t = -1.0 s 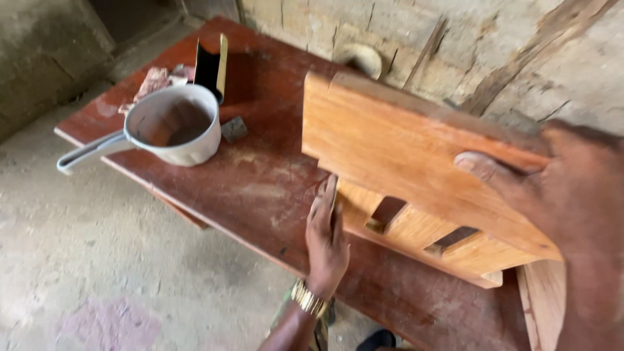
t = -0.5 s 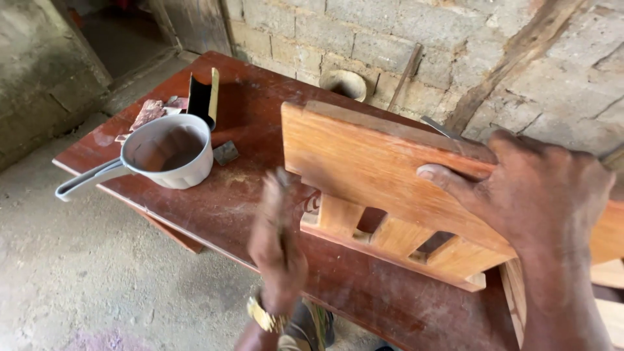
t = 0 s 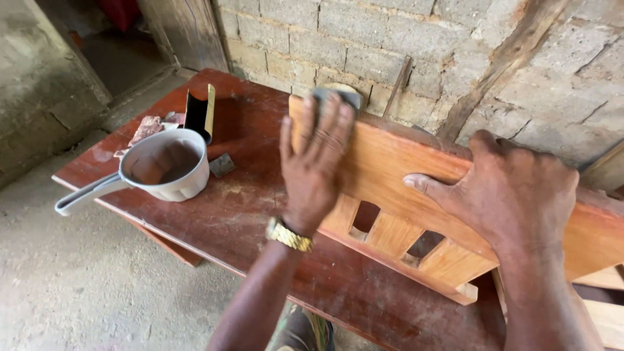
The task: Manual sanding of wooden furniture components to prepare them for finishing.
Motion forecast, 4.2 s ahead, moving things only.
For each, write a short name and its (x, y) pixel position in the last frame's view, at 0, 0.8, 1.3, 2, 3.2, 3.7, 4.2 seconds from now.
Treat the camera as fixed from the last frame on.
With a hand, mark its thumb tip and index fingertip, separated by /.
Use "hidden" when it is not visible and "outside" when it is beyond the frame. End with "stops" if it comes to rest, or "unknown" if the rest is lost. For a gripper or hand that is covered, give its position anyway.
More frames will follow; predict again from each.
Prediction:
slatted wooden furniture panel: (424, 195) (425, 198) (446, 203) (445, 226) (426, 220) (418, 216) (426, 212)
gray sandpaper piece: (334, 100) (367, 111) (389, 113) (593, 242) (477, 183) (470, 185) (554, 233)
left hand: (346, 140)/(357, 109) (371, 153)/(383, 121) (374, 123)/(380, 104) (457, 157)/(437, 159) (438, 144)/(429, 156) (431, 141)/(424, 151) (420, 140)/(416, 149)
right hand: (424, 189)/(490, 170) (432, 193)/(494, 173) (437, 190)/(501, 115) (561, 247)/(585, 243) (482, 215)/(505, 202) (483, 214)/(493, 201) (553, 243)/(559, 227)

